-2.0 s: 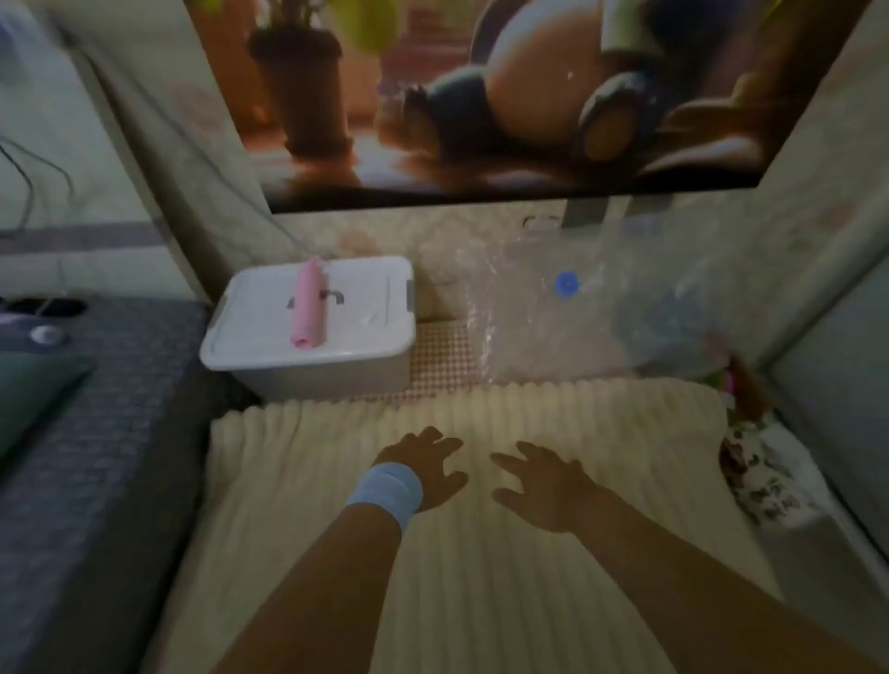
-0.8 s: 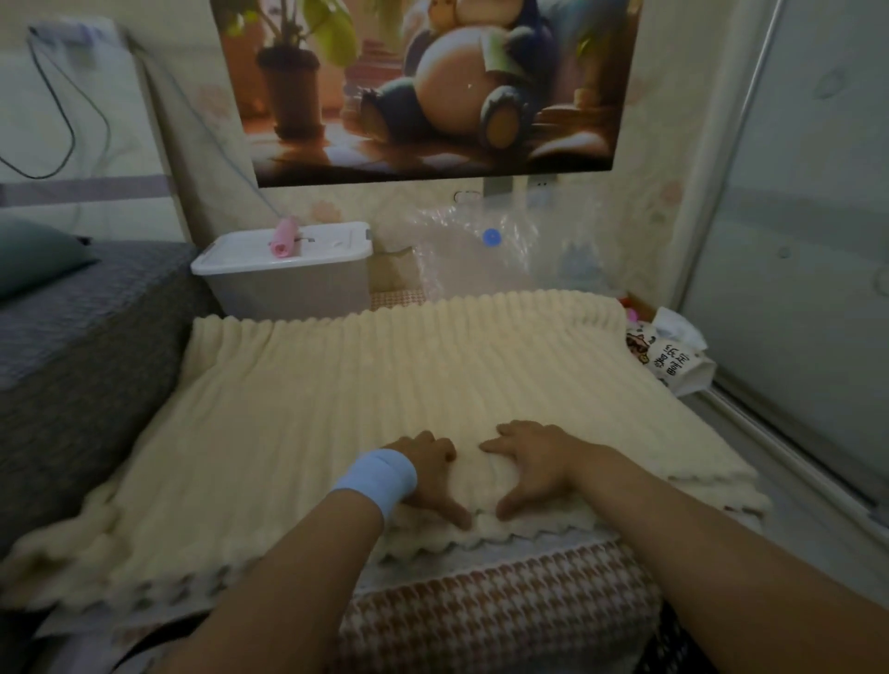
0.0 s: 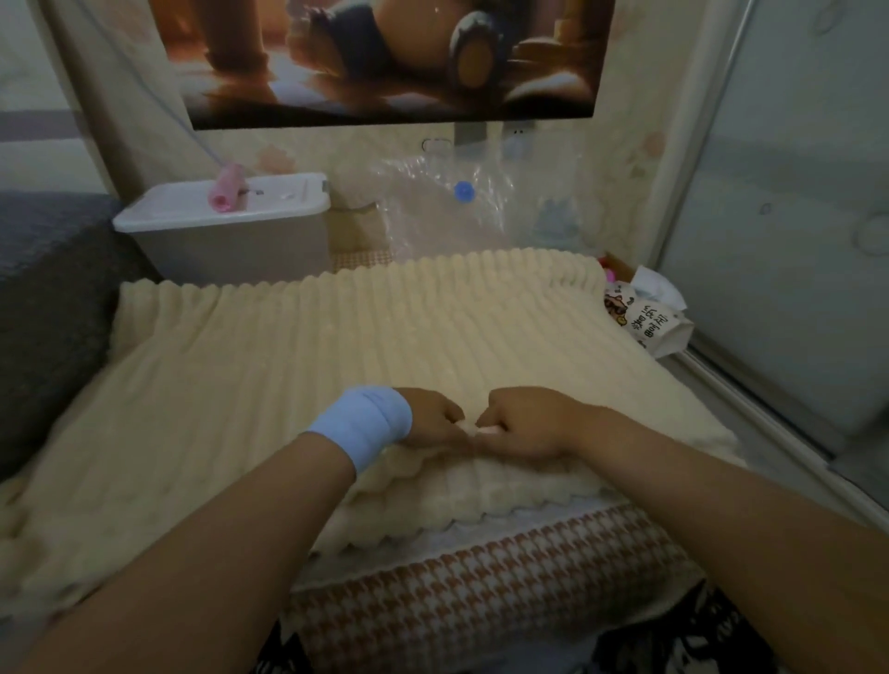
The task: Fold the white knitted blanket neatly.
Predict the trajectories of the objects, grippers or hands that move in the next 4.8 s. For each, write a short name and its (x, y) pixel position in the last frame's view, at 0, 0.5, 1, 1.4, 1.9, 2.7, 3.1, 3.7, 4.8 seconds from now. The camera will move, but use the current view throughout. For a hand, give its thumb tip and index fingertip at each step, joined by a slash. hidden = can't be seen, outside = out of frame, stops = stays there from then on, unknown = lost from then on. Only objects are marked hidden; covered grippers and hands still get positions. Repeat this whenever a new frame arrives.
cream ribbed blanket: (368, 382) (373, 375) (370, 354) (423, 340) (447, 266) (384, 343) (390, 364) (390, 366) (404, 418)
left hand: (471, 434)/(462, 423) (498, 435)/(476, 424) (457, 389)/(447, 384) (434, 277)/(418, 283) (418, 115)/(421, 107) (529, 424)/(508, 398) (516, 397)/(510, 401) (499, 438)/(502, 414) (241, 626)/(252, 523)
right hand: (466, 436)/(490, 450) (506, 424)/(519, 426) (620, 391)/(619, 398) (569, 290)/(570, 276) (556, 147)/(549, 144) (573, 416)/(538, 374) (610, 390)/(588, 385) (594, 428)/(562, 404) (303, 615)/(288, 491)

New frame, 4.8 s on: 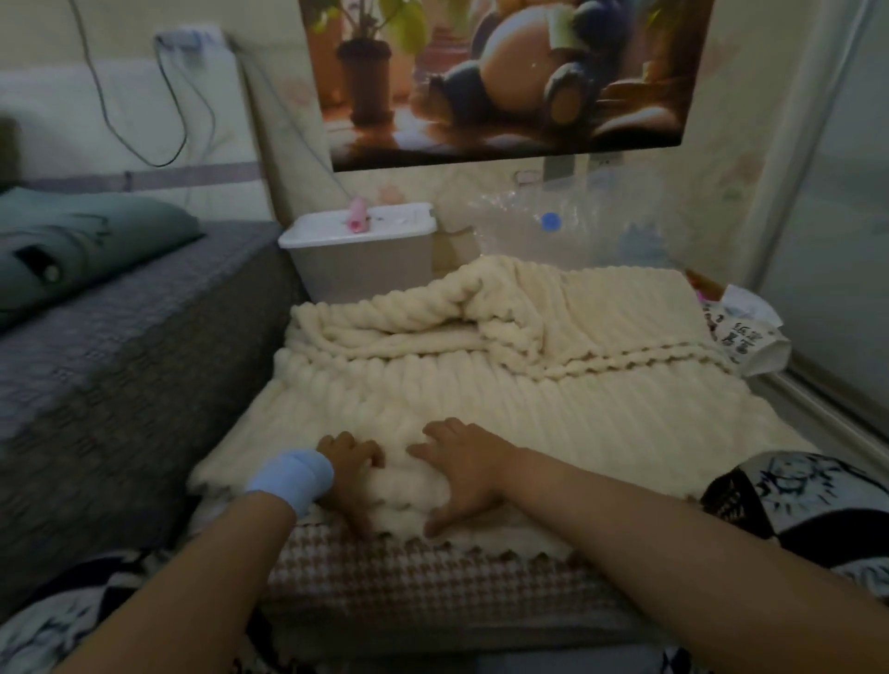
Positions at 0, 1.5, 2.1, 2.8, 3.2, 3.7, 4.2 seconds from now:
cream ribbed blanket: (500, 396) (493, 438) (486, 431) (513, 419) (545, 430) (517, 414) (492, 417)
left hand: (376, 531)/(380, 464) (342, 522)/(322, 512) (721, 519)/(694, 454) (738, 496)/(733, 451) (840, 530)/(814, 496) (682, 404)/(690, 408) (460, 402)/(468, 354)
right hand: (424, 527)/(410, 439) (378, 553)/(377, 527) (741, 528)/(679, 430) (767, 463)/(740, 427) (875, 490)/(861, 478) (715, 418)/(679, 388) (530, 388)/(509, 340)

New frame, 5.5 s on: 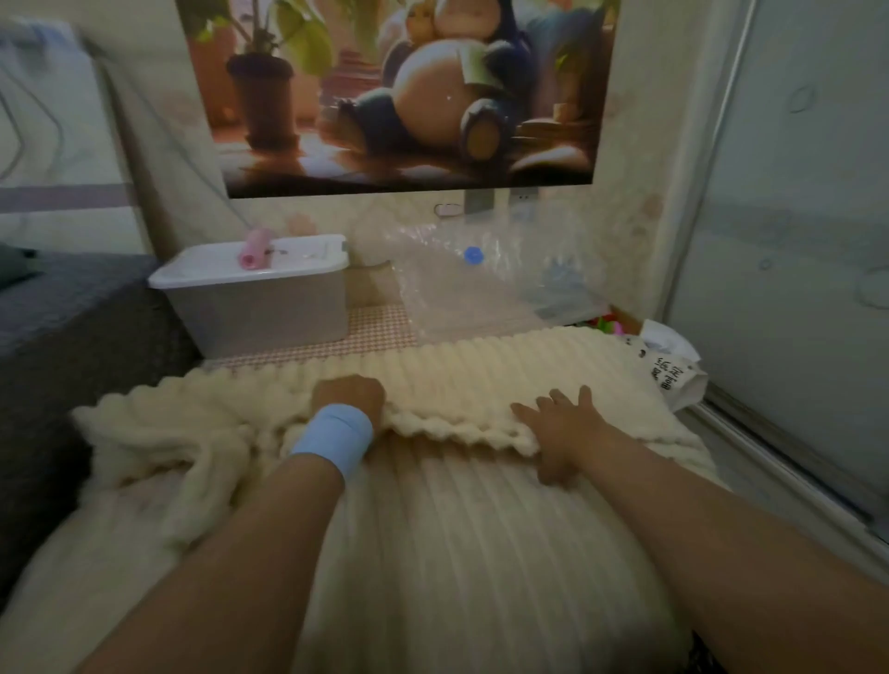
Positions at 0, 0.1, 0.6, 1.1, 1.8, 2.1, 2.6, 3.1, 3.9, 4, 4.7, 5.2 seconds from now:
cream ribbed blanket: (403, 479) (406, 479) (437, 457) (507, 425) (485, 420) (489, 420) (492, 398) (487, 368) (451, 374) (451, 374) (433, 418) (414, 457)
left hand: (374, 417)/(372, 400) (370, 423)/(360, 415) (540, 457)/(549, 422) (486, 318)/(477, 316) (498, 376)/(511, 364) (526, 393)/(513, 393) (471, 332)/(472, 325) (454, 287)/(449, 285) (549, 369)/(539, 353) (551, 390)/(539, 364) (513, 428)/(519, 394) (362, 448)/(345, 423)
right hand: (542, 470)/(516, 406) (545, 436)/(529, 417) (640, 460)/(620, 405) (614, 346)/(605, 337) (623, 377)/(606, 365) (607, 390)/(615, 392) (560, 318)/(535, 315) (547, 280)/(547, 272) (548, 363)/(547, 344) (551, 382)/(549, 356) (599, 402)/(586, 377) (375, 431)/(351, 397)

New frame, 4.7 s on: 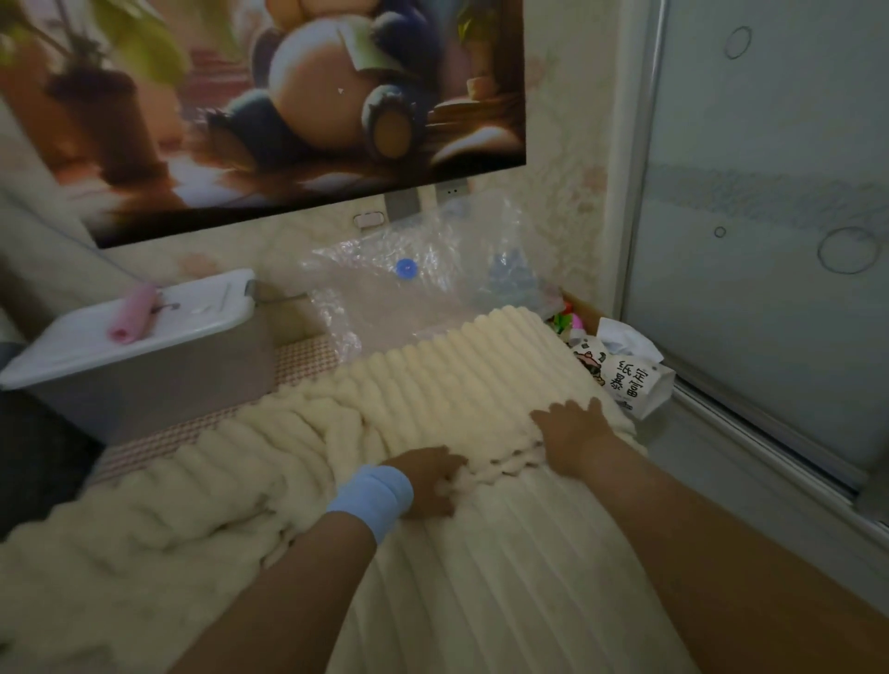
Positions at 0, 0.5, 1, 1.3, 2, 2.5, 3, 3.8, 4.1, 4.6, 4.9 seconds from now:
cream ribbed blanket: (361, 500) (335, 569) (294, 579) (273, 587) (219, 538) (276, 495) (320, 490) (359, 522) stops
left hand: (453, 503)/(459, 452) (261, 583)/(246, 542) (56, 612)/(78, 551) (37, 662)/(11, 658) outside (114, 521)/(105, 492) (56, 599)/(87, 535) (62, 593)/(98, 563) (170, 541)/(153, 527) (326, 496)/(310, 467) (428, 497)/(425, 453)
right hand: (552, 445)/(536, 411) (274, 560)/(244, 513) (144, 574)/(170, 548) outside/(88, 648) (160, 469)/(160, 455) (155, 490)/(166, 452) (168, 559)/(154, 502) (207, 571)/(222, 518) (322, 495)/(331, 465) (389, 484)/(396, 440) (444, 479)/(455, 443)

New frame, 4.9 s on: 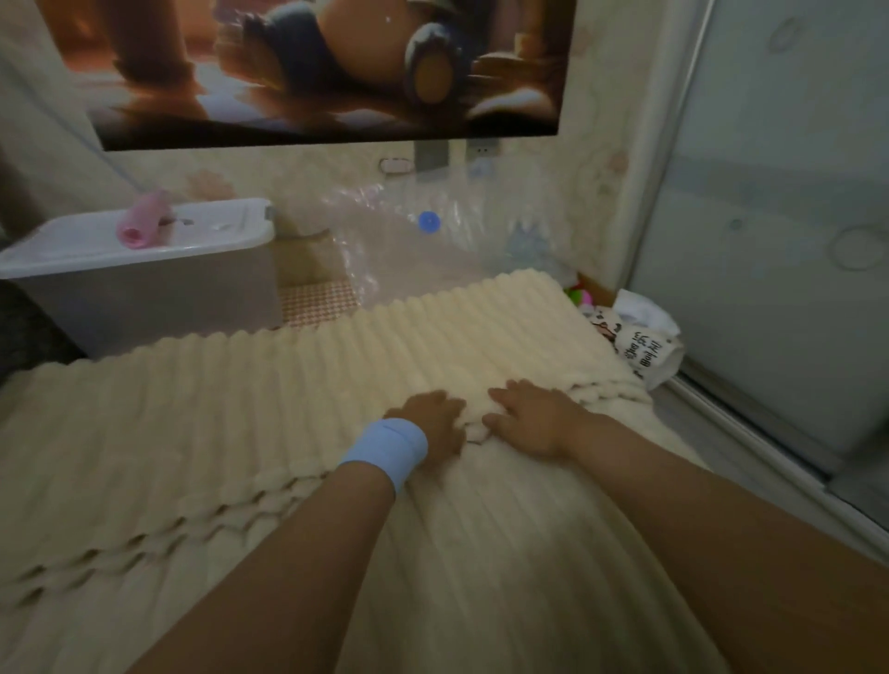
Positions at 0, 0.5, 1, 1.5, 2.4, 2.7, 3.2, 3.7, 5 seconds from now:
cream ribbed blanket: (347, 466) (347, 466) (347, 466) (426, 464) (427, 452) (398, 450) (329, 451) (333, 443) (397, 410)
left hand: (463, 431)/(458, 392) (615, 519)/(619, 482) (815, 634)/(798, 537) (832, 636)/(808, 556) (834, 558)/(831, 509) (785, 523)/(771, 458) (561, 373)/(561, 342) (453, 409)/(448, 406) (405, 377)/(377, 329)
right hand: (483, 414)/(490, 385) (646, 523)/(639, 460) outside/(886, 602) (869, 621)/(849, 622) outside (805, 499)/(762, 457) (697, 412)/(669, 368) (629, 393)/(602, 361) (477, 316)/(456, 292)

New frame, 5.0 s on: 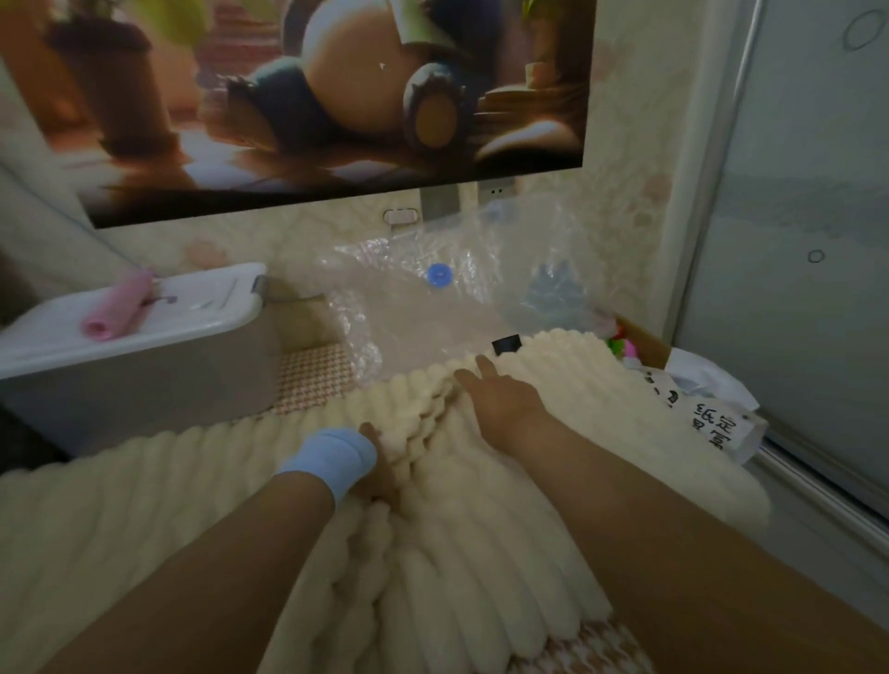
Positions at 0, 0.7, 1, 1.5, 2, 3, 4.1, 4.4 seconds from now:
cream ribbed blanket: (403, 500) (411, 487) (382, 509) (378, 495) (363, 497) (333, 499) stops
left hand: (396, 489)/(366, 421) (388, 419)/(388, 402) (361, 495)/(363, 442) outside/(153, 550) outside/(59, 581) outside (382, 541)/(357, 474) (507, 491)/(470, 434)
right hand: (486, 401)/(461, 369) (463, 376)/(464, 340) (422, 442)/(419, 394) (231, 583)/(200, 489) (123, 565)/(158, 574) outside/(45, 617) (479, 518)/(499, 460) (552, 419)/(550, 416)

